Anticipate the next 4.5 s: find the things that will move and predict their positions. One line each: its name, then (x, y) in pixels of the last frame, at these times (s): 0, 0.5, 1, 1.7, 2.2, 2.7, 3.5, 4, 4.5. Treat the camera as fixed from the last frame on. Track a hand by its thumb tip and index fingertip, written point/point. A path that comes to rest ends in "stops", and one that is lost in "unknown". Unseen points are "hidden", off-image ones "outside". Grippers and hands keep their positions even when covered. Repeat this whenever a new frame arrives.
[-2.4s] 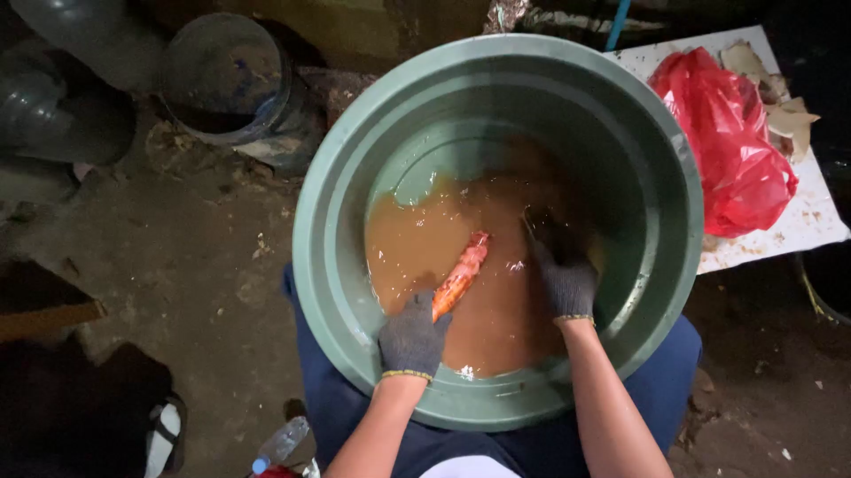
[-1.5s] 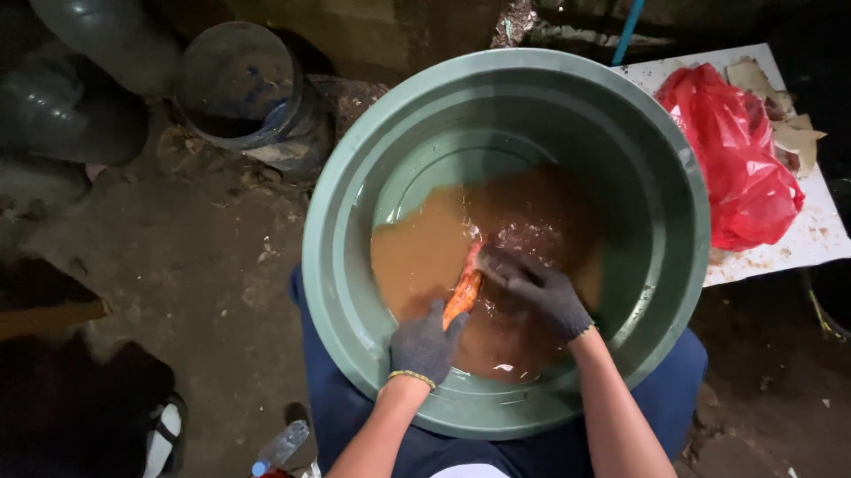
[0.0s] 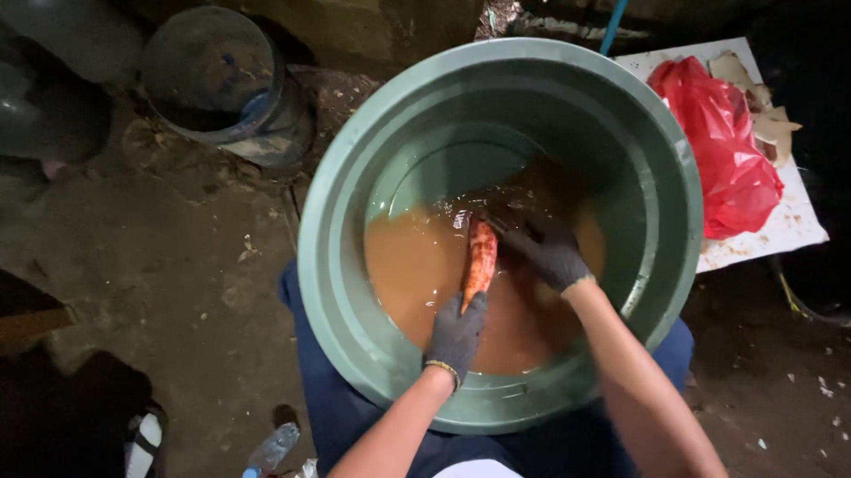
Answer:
reddish-orange root vegetable: (480, 264) (474, 256) (477, 265) (474, 257) (455, 260) (470, 292) (476, 300) (473, 289) (473, 291)
dark scrubbing brush: (503, 226) (482, 260) (494, 220) (515, 206) (530, 266) (491, 291) (508, 278) (550, 250) (486, 281)
left hand: (484, 294)/(480, 307) (480, 289)/(478, 296) (482, 298)/(478, 302) (477, 296)/(478, 303) (460, 302)/(443, 304) (474, 334)/(457, 329) (478, 340)/(462, 334) (471, 327)/(461, 332) (472, 329)/(465, 332)
right hand: (493, 224)/(513, 211) (485, 271)/(484, 251) (480, 228)/(494, 208) (511, 214)/(519, 192) (527, 280)/(552, 276) (492, 311)/(499, 281) (494, 290)/(503, 273) (558, 257)/(566, 260) (499, 293)/(496, 269)

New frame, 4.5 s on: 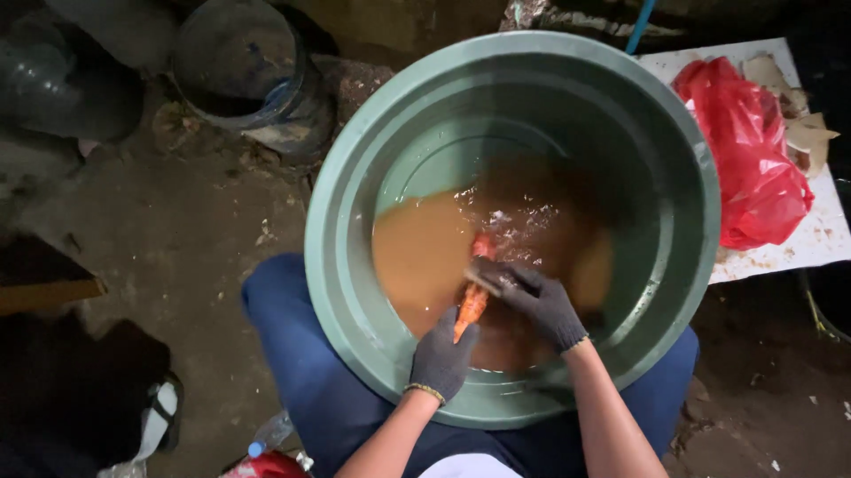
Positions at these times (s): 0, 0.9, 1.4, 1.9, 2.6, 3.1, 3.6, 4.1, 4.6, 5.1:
reddish-orange root vegetable: (476, 288) (454, 282) (445, 281) (444, 281) (446, 282) (451, 280) (469, 286) stops
dark scrubbing brush: (491, 279) (572, 250) (569, 250) (566, 249) (555, 249) (552, 251) (539, 261) (488, 299) (496, 289) (505, 278)
left hand: (472, 325)/(466, 328) (429, 301)/(465, 303) (431, 300)/(467, 300) (428, 300)/(466, 301) (434, 303)/(455, 299) (442, 303)/(449, 324) (456, 313)/(467, 324) (477, 328)/(460, 306) (462, 324)/(443, 286) (465, 322)/(446, 286)
right hand: (503, 291)/(502, 268) (557, 284)/(567, 219) (549, 288)/(574, 256) (577, 251)/(571, 255) (541, 287)/(561, 266) (561, 257)/(559, 257) (531, 264)/(530, 247) (486, 312)/(495, 285) (493, 304)/(506, 284) (495, 294)/(514, 277)

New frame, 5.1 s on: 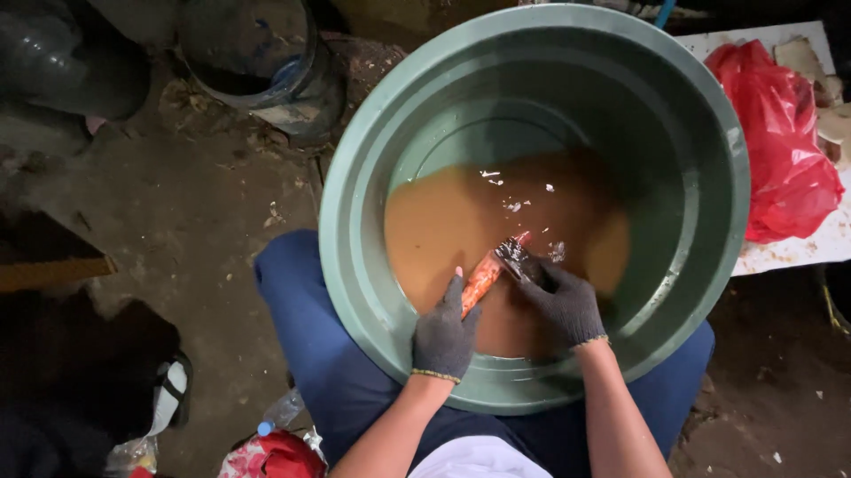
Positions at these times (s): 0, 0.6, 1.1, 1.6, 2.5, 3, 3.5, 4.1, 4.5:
dark scrubbing brush: (520, 263) (525, 262) (529, 259) (539, 276) (524, 292) (534, 291) (549, 282) (537, 300) (521, 292)
left hand: (478, 306)/(460, 270) (482, 306)/(463, 268) (485, 301)/(467, 268) (495, 305)/(461, 267) (470, 293)/(460, 270) (494, 303)/(460, 270) (503, 313)/(462, 270) (455, 285)/(449, 272) (431, 279)/(443, 276)
right hand: (510, 279)/(529, 262) (513, 277)/(531, 260) (511, 271)/(534, 257) (536, 297)/(555, 273) (523, 308)/(534, 296) (537, 309)/(544, 283) (552, 300)/(569, 279) (520, 315)/(530, 285) (522, 309)/(529, 283)

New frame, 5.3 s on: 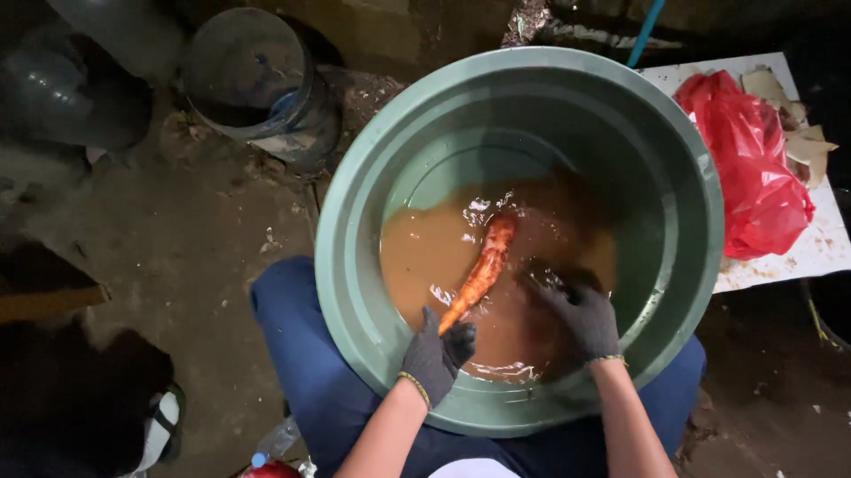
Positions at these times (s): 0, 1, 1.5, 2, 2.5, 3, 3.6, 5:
reddish-orange root vegetable: (483, 272) (483, 298) (473, 290) (469, 293) (470, 292) (470, 294) (472, 294) (459, 266)
dark scrubbing brush: (547, 284) (495, 288) (476, 298) (475, 286) (484, 272) (496, 251) (491, 241) (546, 229)
left hand: (427, 308)/(463, 320) (490, 344)/(486, 351) (471, 322)/(466, 329) (470, 327)/(468, 330) (469, 325)/(469, 329) (468, 326)/(470, 319) (467, 321)/(467, 322) (461, 311)/(459, 297)
right hand: (542, 289)/(557, 300) (504, 303)/(500, 280) (478, 323)/(476, 281) (481, 302)/(466, 274) (487, 286)/(473, 260) (492, 263)/(479, 247) (486, 248)/(478, 226) (547, 242)/(560, 214)

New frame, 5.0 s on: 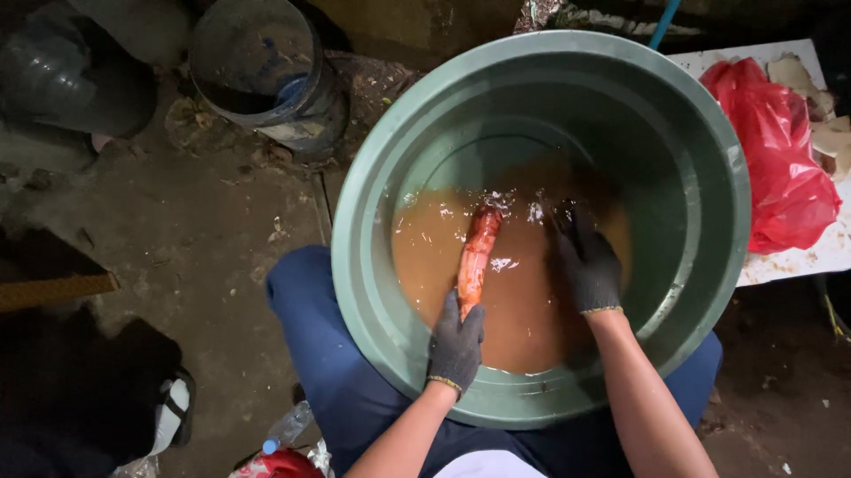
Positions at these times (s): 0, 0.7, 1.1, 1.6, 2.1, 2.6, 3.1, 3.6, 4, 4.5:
reddish-orange root vegetable: (475, 262) (476, 265) (477, 265) (484, 275) (481, 275) (486, 273) (485, 272) (486, 273) stops
dark scrubbing brush: (564, 224) (550, 224) (554, 224) (498, 269) (512, 227) (493, 278) (518, 237) (504, 274) (497, 277) (533, 227)
left hand: (477, 307)/(475, 292) (479, 309)/(472, 292) (479, 312)/(471, 286) (484, 317)/(483, 306) (481, 315)/(481, 301) (484, 314)/(484, 305) (485, 313)/(483, 307) (489, 312)/(476, 294) (489, 317)/(473, 294) (496, 311)/(470, 281)
right hand: (564, 238)/(578, 209) (547, 243)/(554, 230) (551, 245)/(561, 215) (505, 288)/(494, 252) (506, 241)/(505, 208) (501, 298)/(485, 267) (520, 252)/(514, 216) (509, 293)/(492, 261) (507, 297)/(490, 262) (511, 241)/(533, 226)

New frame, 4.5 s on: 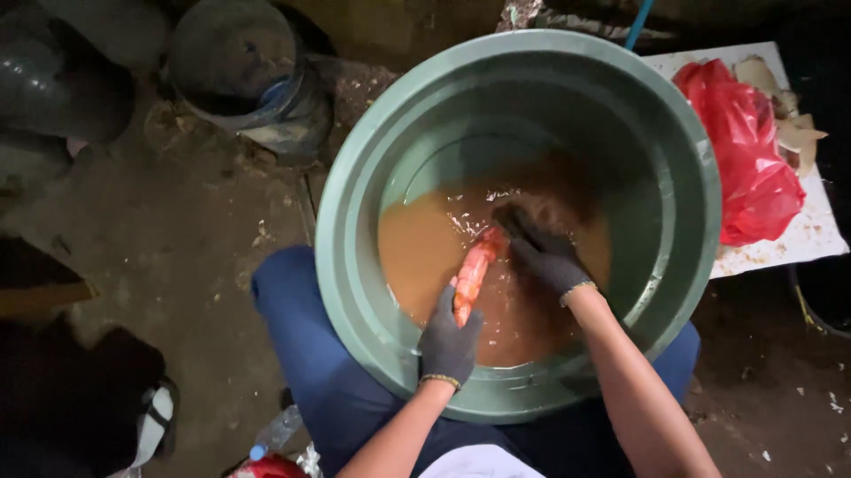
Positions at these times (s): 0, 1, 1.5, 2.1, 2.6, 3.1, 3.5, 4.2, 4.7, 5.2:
reddish-orange root vegetable: (473, 272) (467, 274) (453, 211) (457, 203) (439, 202) (460, 231) (461, 252) (468, 232) (467, 232) (472, 246)
dark scrubbing brush: (515, 223) (548, 247) (551, 246) (535, 242) (533, 247) (533, 249) (505, 234) (574, 235) (564, 232) (502, 224)
left hand: (479, 305)/(454, 277) (460, 293)/(454, 313) (446, 233)/(443, 243) (406, 208)/(447, 204) (415, 204)/(421, 195) (455, 255)/(453, 244) (464, 271)/(467, 264) (465, 269)/(465, 261) (470, 278)/(466, 260) (481, 289)/(478, 281)
right hand: (493, 236)/(515, 222) (543, 255)/(557, 241) (540, 255)/(558, 251) (532, 245)/(543, 243) (525, 242)/(537, 233) (530, 245)/(539, 228) (490, 239)/(503, 226) (570, 243)/(578, 235) (544, 222)/(557, 232) (494, 238)/(509, 211)

